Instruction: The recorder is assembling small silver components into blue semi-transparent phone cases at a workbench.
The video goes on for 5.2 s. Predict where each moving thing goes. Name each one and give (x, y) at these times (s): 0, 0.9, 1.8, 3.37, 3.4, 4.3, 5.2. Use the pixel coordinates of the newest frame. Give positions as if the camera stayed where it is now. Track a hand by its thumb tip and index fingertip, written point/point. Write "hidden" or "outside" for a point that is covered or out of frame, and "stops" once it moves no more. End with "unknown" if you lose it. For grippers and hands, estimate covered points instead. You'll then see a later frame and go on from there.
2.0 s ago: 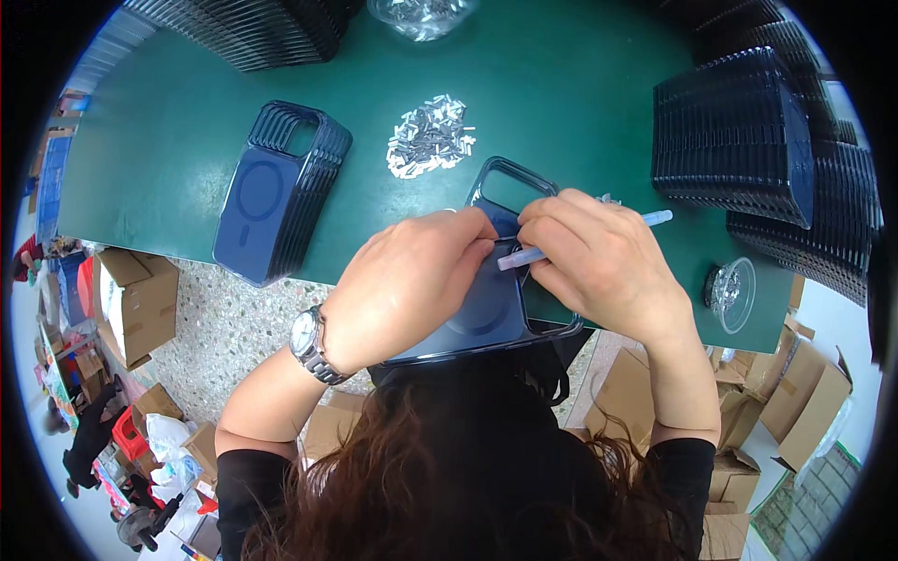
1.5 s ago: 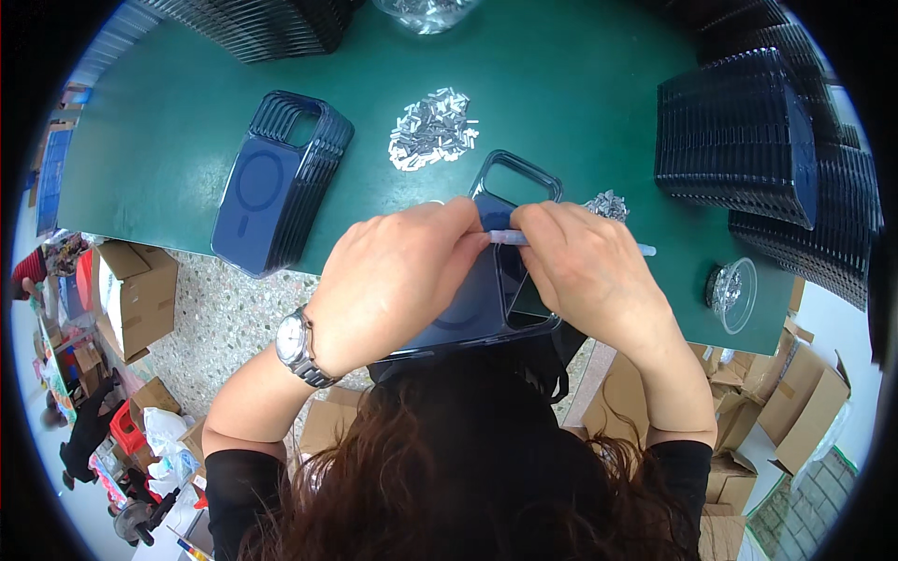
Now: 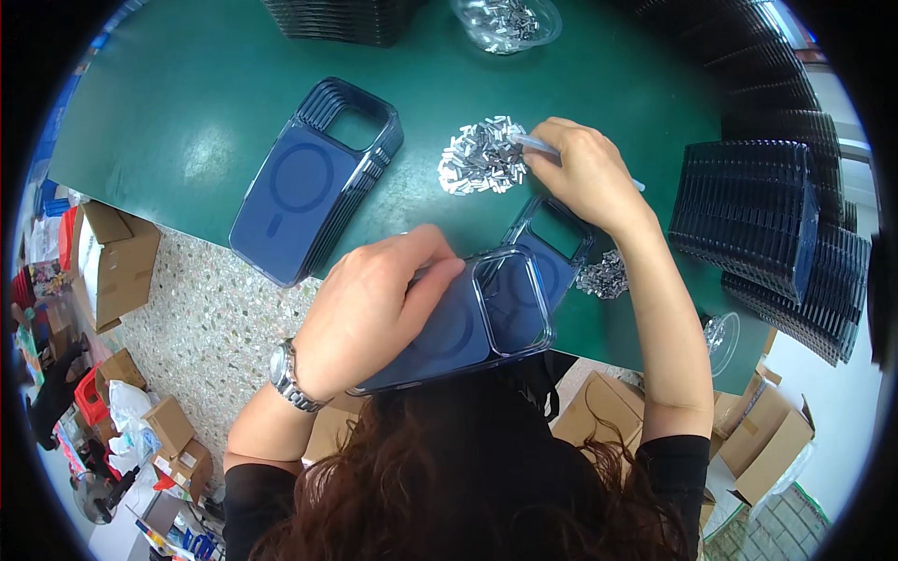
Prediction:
translucent pen-shaped tool: (575, 161) (587, 161) (547, 236) (680, 241) (677, 242) (650, 294) (704, 306)
blue semi-transparent phone case: (449, 323) (450, 305) (462, 310) (333, 138) (317, 147) (297, 185) (297, 185)
blue semi-transparent phone case: (533, 266) (533, 266) (533, 266) (533, 266) (533, 266) (541, 269) (541, 295)
left hand: (449, 269)/(437, 265) (440, 252)/(434, 248) (477, 248)/(461, 246) (366, 217)/(320, 116) (342, 191)/(285, 104) (524, 317)/(564, 231) (491, 259)/(509, 212)
right hand: (532, 153)/(538, 149) (547, 181)/(550, 171) (510, 244)/(520, 233) (674, 240)/(679, 212) (676, 245)/(679, 219) (640, 283)/(640, 276) (678, 286)/(683, 288)

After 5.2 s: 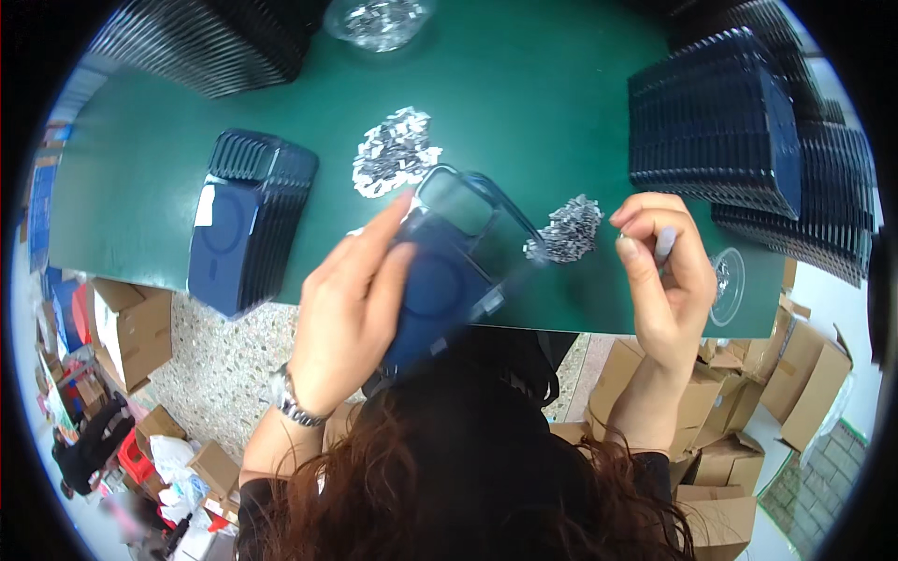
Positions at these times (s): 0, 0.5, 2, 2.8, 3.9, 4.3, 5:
translucent pen-shaped tool: (664, 245) (548, 254) (560, 257) (500, 146) (513, 187) (505, 216) (549, 240)
blue semi-transparent phone case: (442, 273) (441, 328) (427, 326) (404, 306) (417, 298) (423, 299) (424, 319)
left hand: (399, 250)/(406, 201) (432, 273)/(429, 271) (427, 279)/(424, 273) (400, 262)/(402, 253) (406, 245)/(398, 247) (416, 246)/(408, 247) (417, 261)/(410, 261)
right hand: (627, 230)/(632, 230) (513, 267)/(488, 252) (498, 272)/(479, 250) (453, 149)/(458, 138) (471, 221)/(468, 210) (476, 234)/(471, 224) (485, 264)/(481, 238)

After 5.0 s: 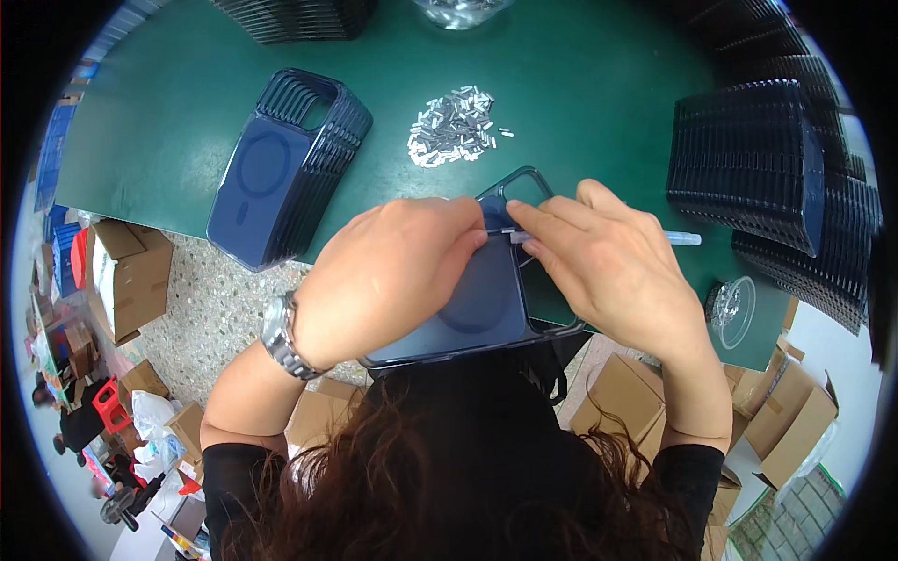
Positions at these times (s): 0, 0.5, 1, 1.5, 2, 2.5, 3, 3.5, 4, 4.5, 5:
translucent pen-shaped tool: (603, 237) (616, 237) (610, 250) (623, 281) (649, 292) (641, 234) (663, 269) (601, 187) (549, 140) (529, 208) (541, 219)
blue semi-transparent phone case: (474, 297) (487, 290) (486, 304) (501, 312) (503, 277) (272, 154) (255, 169) stops
blue semi-transparent phone case: (494, 208) (494, 208) (494, 208) (494, 208) (494, 208) (494, 208) (494, 208) (475, 231) (413, 273) (437, 277) (454, 281)
left hand: (469, 238)/(459, 237) (478, 225)/(468, 223) (484, 252)/(476, 237) (492, 281)/(504, 242) (478, 364)/(480, 254) (300, 194)/(239, 125) (450, 267)/(442, 180) (477, 298)/(445, 187) (385, 241)/(392, 195) (430, 222)/(429, 215) (459, 229)/(455, 217)
right hand: (538, 252)/(536, 224) (544, 233)/(546, 219) (543, 256)/(540, 219) (558, 276)/(565, 216) (588, 284)/(591, 248) (630, 236)/(645, 204) (654, 253)/(660, 234) (578, 171)/(576, 156) (522, 136)/(523, 125) (490, 218)/(483, 203) (503, 226)/(504, 215)

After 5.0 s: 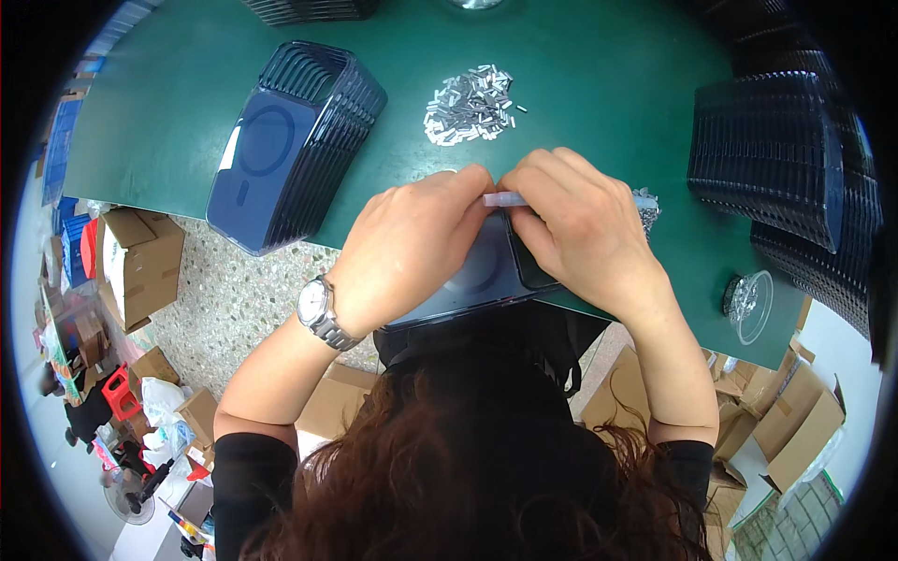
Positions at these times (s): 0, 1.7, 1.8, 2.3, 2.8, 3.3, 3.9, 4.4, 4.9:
translucent pen-shaped tool: (561, 201) (665, 263) (667, 263) (703, 291) (616, 270) (611, 259) (662, 275) (675, 259) (699, 259)
blue semi-transparent phone case: (470, 264) (512, 272) (512, 272) (570, 292) (556, 293) (546, 291) (505, 283) (569, 254) (294, 90)
left hand: (476, 210)/(472, 198) (484, 237)/(489, 229) (484, 237)/(490, 229) (551, 253)/(557, 248) (559, 252)/(562, 242) (557, 248)/(546, 240) (542, 248)/(556, 235) (530, 311)/(530, 230) (345, 166)/(262, 38)
right hand: (522, 207)/(523, 194) (647, 246)/(650, 241) (650, 248)/(652, 243) (674, 288)/(682, 288) (600, 265)/(600, 251) (588, 256)/(589, 239) (589, 253)/(591, 225) (596, 245)/(615, 207) (695, 248)/(699, 232)

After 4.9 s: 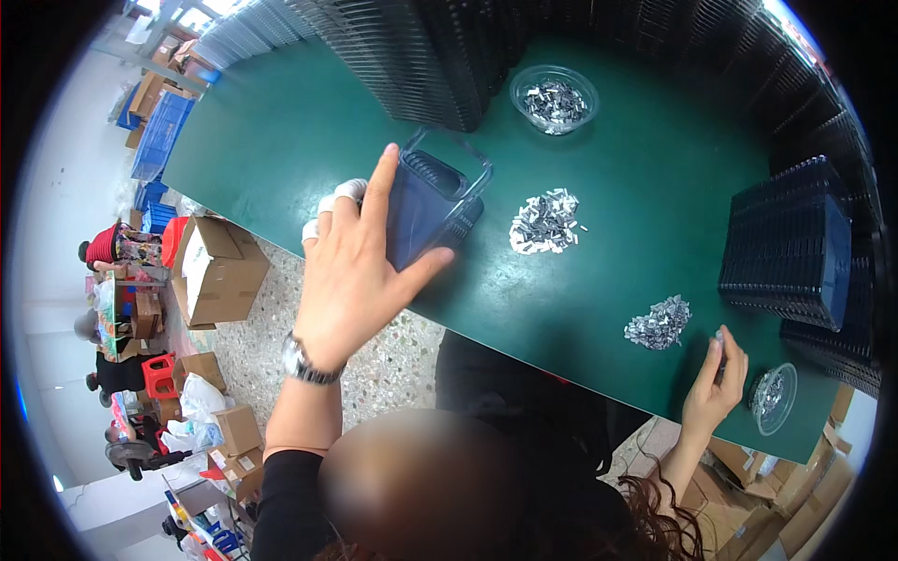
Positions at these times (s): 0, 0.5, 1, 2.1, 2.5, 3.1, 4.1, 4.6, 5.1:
translucent pen-shaped tool: (720, 351) (701, 365) (699, 363) (732, 351) (810, 296) (827, 299) (683, 368) (685, 349) (690, 344)
blue semi-transparent phone case: (418, 203) (396, 220) (371, 230) (362, 173) stops
blue semi-transparent phone case: hidden hidden hidden hidden hidden hidden (602, 347) (585, 328) (465, 265)
short stack of blue phone cases: (438, 217) (438, 217) (399, 234) (387, 182) stops
stack of blue phone cases: (814, 245) (814, 245) (814, 245) (799, 238) (806, 231) (824, 237) (591, 304) stops
stack of blue phone cases: (754, 245) (754, 245) (754, 245) (737, 241) (749, 275) (751, 238) stops
left hand: (443, 259)/(393, 151) (421, 270)/(359, 177) (411, 305)/(369, 276) (512, 293)/(485, 226) (830, 197)/(812, 202) (866, 207)/(806, 156) (582, 385)/(603, 270) (563, 357)/(588, 247) (434, 220)/(448, 182)
right hand: (717, 341)/(721, 326) (696, 346)/(700, 335) (690, 344)/(697, 333) (758, 306)/(751, 291) (840, 253)/(820, 222) (865, 253)/(846, 214) (669, 363)/(669, 347) (679, 341)/(677, 338) (680, 337)/(683, 336)

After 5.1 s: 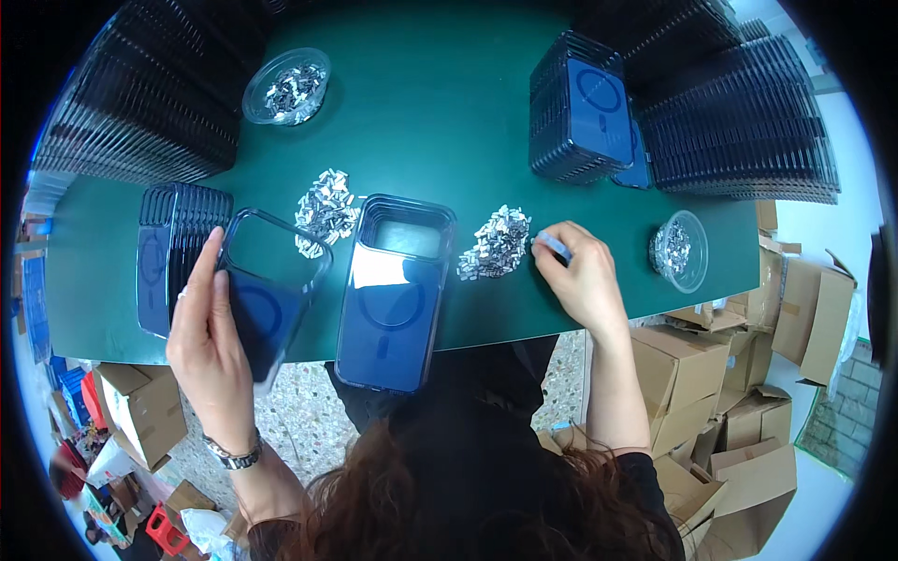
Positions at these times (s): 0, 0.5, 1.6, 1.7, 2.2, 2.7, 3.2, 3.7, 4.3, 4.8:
translucent pen-shaped tool: (557, 248) (556, 251) (475, 272) (462, 278) (486, 275) (462, 277) (408, 161) (389, 123) (388, 209) (390, 231)
blue semi-transparent phone case: (264, 302) (383, 313) (406, 333) (400, 340) (372, 359) (371, 346) (265, 358) (293, 339) (340, 327) (347, 329)
left hand: (214, 279)/(211, 235) (347, 257)/(351, 244) (389, 277)/(376, 275) (383, 289)/(372, 285) (372, 311)/(363, 297) (352, 315)/(340, 302) (233, 320)/(238, 313) (268, 306)/(269, 296) (324, 274)/(321, 268) (332, 271)/(320, 273)
right hand: (542, 246)/(545, 243) (543, 243)/(548, 241) (464, 260)/(456, 244) (455, 270)/(445, 254) (435, 309)/(384, 247) (410, 295)/(376, 259) (395, 181)/(399, 171) (373, 156)/(388, 153) (378, 241)/(363, 227) (380, 254)/(367, 239)

